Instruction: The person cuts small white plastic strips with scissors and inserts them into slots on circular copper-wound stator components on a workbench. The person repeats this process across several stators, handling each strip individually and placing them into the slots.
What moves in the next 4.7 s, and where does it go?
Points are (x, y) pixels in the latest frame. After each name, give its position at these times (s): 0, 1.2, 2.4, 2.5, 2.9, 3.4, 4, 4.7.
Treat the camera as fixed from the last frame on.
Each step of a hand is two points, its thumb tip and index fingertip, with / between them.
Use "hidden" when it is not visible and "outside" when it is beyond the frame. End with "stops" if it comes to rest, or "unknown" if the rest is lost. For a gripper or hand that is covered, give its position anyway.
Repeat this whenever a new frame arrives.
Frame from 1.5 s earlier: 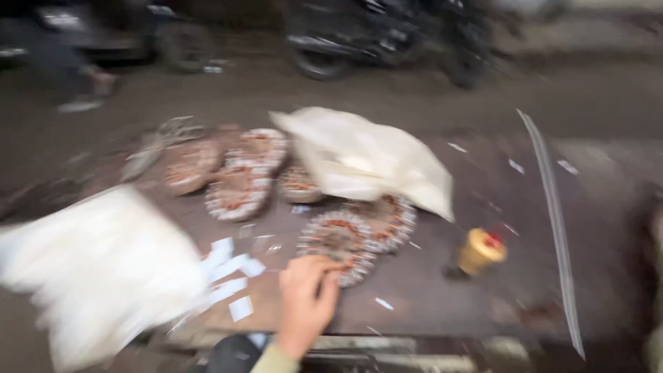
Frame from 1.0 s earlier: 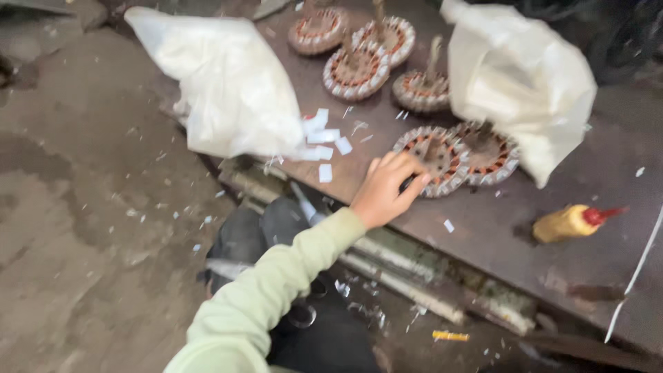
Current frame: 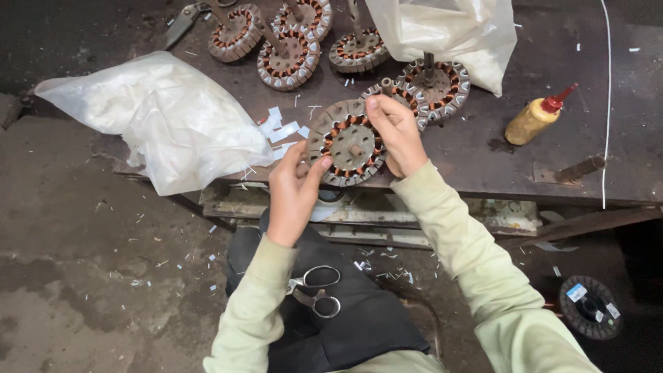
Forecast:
large metal scissors: (292, 285) (272, 294) (303, 335) (303, 334) (305, 350) (297, 293) stops
small white plastic strip: hidden (287, 169) (273, 283) (268, 287) (267, 312) (237, 293) (296, 254) (325, 246)
left hand: (327, 159)/(317, 140) (292, 173)/(284, 161) (257, 328)/(246, 307) (252, 334)/(241, 315) (259, 356)/(248, 334) (232, 321)/(220, 304) (286, 273)/(284, 260) (318, 248)/(306, 250)
right hand: (368, 98)/(364, 116) (302, 293)/(304, 285) (308, 365)/(325, 324) (315, 359)/(330, 333) (315, 363)/(321, 340) (329, 296)/(330, 284) (304, 273)/(296, 258) (324, 262)/(321, 245)

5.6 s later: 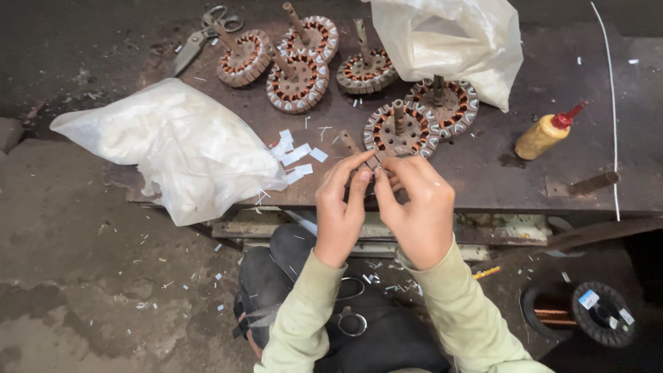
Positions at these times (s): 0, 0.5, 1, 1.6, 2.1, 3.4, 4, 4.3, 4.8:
copper-wound stator with shaft: (373, 174) (378, 183) (378, 190) (382, 197) (376, 196) (369, 161) (367, 186) stops
large metal scissors: (334, 307) (334, 307) (334, 307) (334, 307) (334, 307) (334, 307) (311, 307) (322, 296) (356, 293)
small white plastic strip: (370, 211) (385, 178) (385, 180) (387, 194) (384, 194) hidden hidden hidden hidden
small white plastic strip: (318, 154) (318, 154) (318, 154) (318, 154) (318, 154) hidden (303, 219) (267, 219) (192, 285)
left hand: (363, 171)/(367, 155) (385, 194)/(370, 165) (379, 198)/(372, 178) (384, 214)/(371, 196) (377, 213)/(372, 186) (317, 166)/(319, 164) (295, 230)/(295, 227) (261, 238)/(256, 234) (175, 322)/(168, 305)
right hand: (381, 175)/(384, 165) (403, 186)/(402, 154) (396, 194)/(400, 172) (398, 211)/(405, 190) (394, 207)/(399, 185) (358, 185)/(364, 147) (354, 318)/(337, 301) (356, 306)/(343, 280) (376, 327)/(369, 322)

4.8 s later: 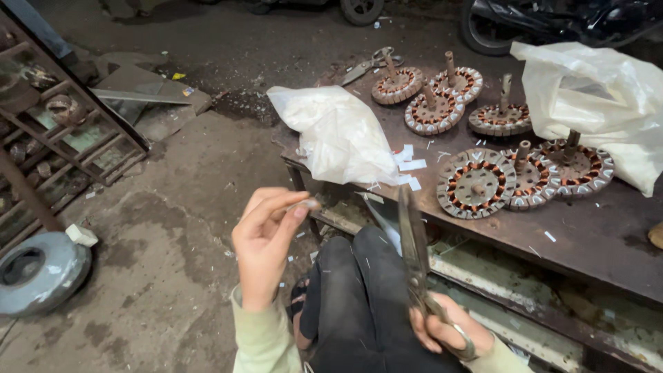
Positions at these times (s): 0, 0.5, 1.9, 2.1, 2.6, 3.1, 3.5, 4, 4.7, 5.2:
large metal scissors: (418, 285) (385, 299) (398, 313) (393, 319) (399, 271) (395, 266) (386, 271) (375, 266) (387, 307) (387, 307)
small white plastic strip: (310, 204) (317, 207) (382, 242) (377, 238) (364, 229) (361, 230) (350, 232) (303, 218) (413, 249) (420, 247)
left hand: (303, 210)/(304, 197) (307, 202)/(316, 192) (387, 252)/(375, 233) (373, 241)/(367, 223) (357, 236)/(350, 219) (352, 239)/(348, 228) (344, 237)/(341, 226) (302, 226)/(296, 216) (402, 254)/(403, 245) (422, 249)/(410, 251)
right hand: (426, 321)/(416, 323) (429, 343)/(395, 334) (381, 337)/(400, 344) (372, 349)/(388, 342) (378, 303)/(408, 289) (391, 293)/(417, 294) (382, 299)/(405, 297) (383, 297)/(402, 291) (424, 251)/(419, 238) (427, 245)/(423, 240)

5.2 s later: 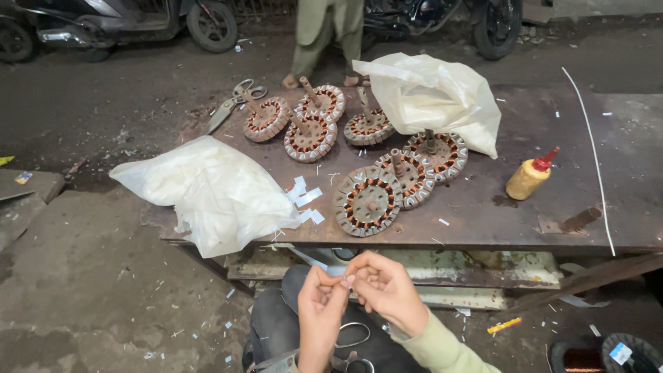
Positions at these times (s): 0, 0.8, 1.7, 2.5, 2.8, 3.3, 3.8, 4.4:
copper-wound stator with shaft: (368, 201) (354, 197) (380, 209) (370, 201) (347, 197) (349, 195) (346, 195) (351, 200)
large metal scissors: (337, 358) (337, 358) (337, 358) (337, 358) (337, 358) (337, 358) (337, 358) (313, 343)
small white plastic strip: (345, 280) hidden (382, 213) (370, 198) (345, 175) hidden hidden hidden
small white plastic strip: (305, 216) (305, 216) (305, 216) (305, 216) hidden hidden hidden (280, 220)
left hand: (348, 280)/(338, 287) (346, 199)/(342, 183) (380, 222)/(372, 200) (370, 206)/(360, 192) (338, 182)/(333, 174) (311, 222)/(305, 215) (312, 218)/(301, 216) (281, 221)/(274, 218)
right hand: (349, 279)/(345, 273) (348, 192)/(348, 185) (393, 219)/(393, 193) (380, 199)/(383, 181) (349, 175)/(351, 164) (354, 216)/(354, 191) (354, 227)/(352, 195) (367, 362)/(349, 344)

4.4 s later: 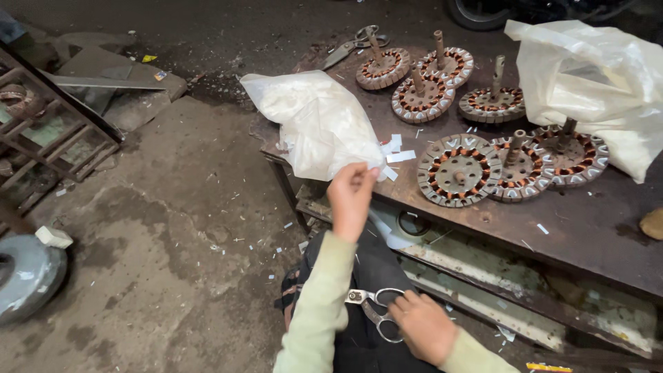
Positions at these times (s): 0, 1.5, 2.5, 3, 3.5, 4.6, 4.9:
large metal scissors: (362, 296) (375, 275) (380, 321) (377, 323) (363, 304) (375, 319) (375, 319)
small white plastic strip: (377, 169) (347, 242) (325, 234) (334, 252) (275, 230) (412, 241) hidden
left hand: (375, 171)/(369, 167) (340, 251)/(333, 238) (322, 240)/(315, 224) (335, 256)/(328, 235) (269, 232)/(262, 220) (406, 244)/(406, 237) (451, 214)/(451, 209)
right hand: (406, 336)/(394, 312) (379, 309)/(396, 302) (382, 363)/(388, 355) (380, 364)/(386, 352) (377, 339)/(401, 324) (419, 244)/(417, 232) (476, 226)/(473, 218)

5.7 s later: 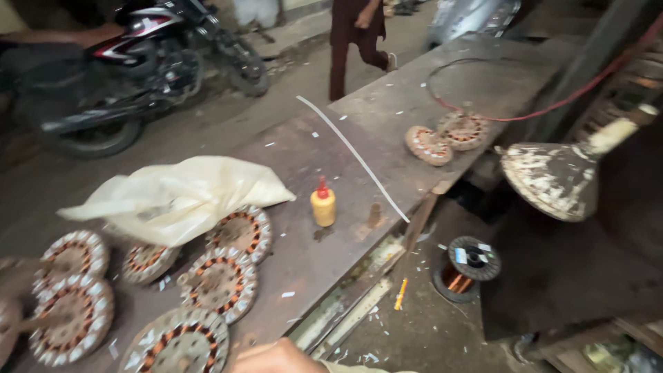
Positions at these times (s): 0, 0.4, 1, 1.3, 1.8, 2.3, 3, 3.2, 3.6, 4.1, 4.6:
copper-wound stator with shaft: (178, 347) (196, 362) outside outside outside outside outside outside outside outside outside
left hand: (204, 340)/(188, 333) outside/(165, 368) outside outside outside outside outside outside outside outside outside
right hand: outside outside outside outside outside/(190, 365) outside outside outside outside outside outside

